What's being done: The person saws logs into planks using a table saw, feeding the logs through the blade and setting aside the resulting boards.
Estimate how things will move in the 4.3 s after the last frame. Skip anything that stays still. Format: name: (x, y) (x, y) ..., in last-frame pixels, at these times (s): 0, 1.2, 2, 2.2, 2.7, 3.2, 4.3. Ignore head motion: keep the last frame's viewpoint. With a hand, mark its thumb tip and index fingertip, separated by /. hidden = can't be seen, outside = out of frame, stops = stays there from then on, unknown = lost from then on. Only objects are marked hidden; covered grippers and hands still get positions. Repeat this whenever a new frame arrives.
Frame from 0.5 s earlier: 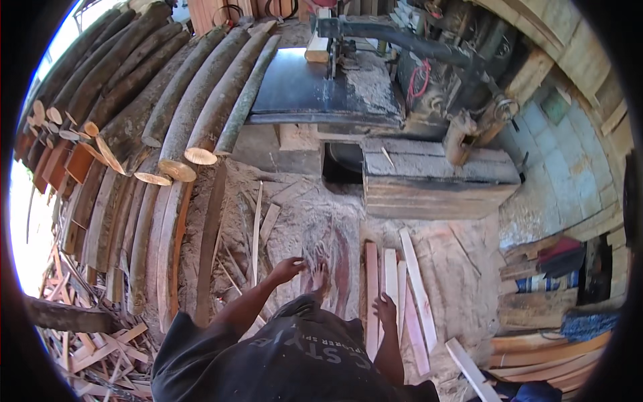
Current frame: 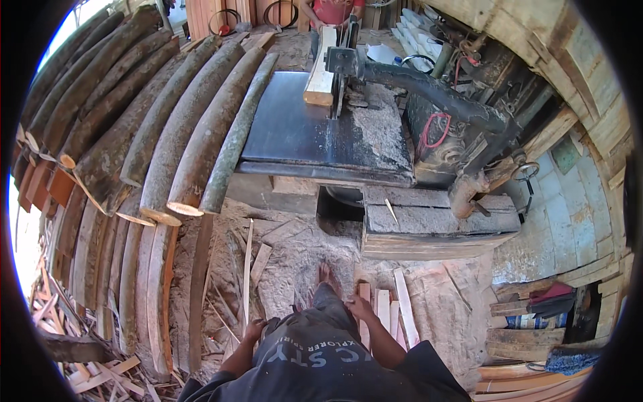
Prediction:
thick pale sawn log slab: (321, 66) (320, 118) (315, 174) (313, 200) (301, 275) (301, 261) (356, 144)
thin sawn wooden board: hidden hidden (331, 186) (330, 208) (322, 254) (367, 244) (382, 382)
left hand: (267, 322)/(263, 320) (290, 166)/(285, 165) (286, 264)/(277, 246) (284, 288)/(276, 266) (272, 337)/(265, 311) (280, 336)/(272, 316) (387, 326)/(385, 326)
right hand: (346, 302)/(350, 295) (333, 164)/(339, 168) (315, 268)/(329, 254) (314, 291)/(328, 274) (301, 343)/(314, 320) (381, 349)/(388, 339) outside

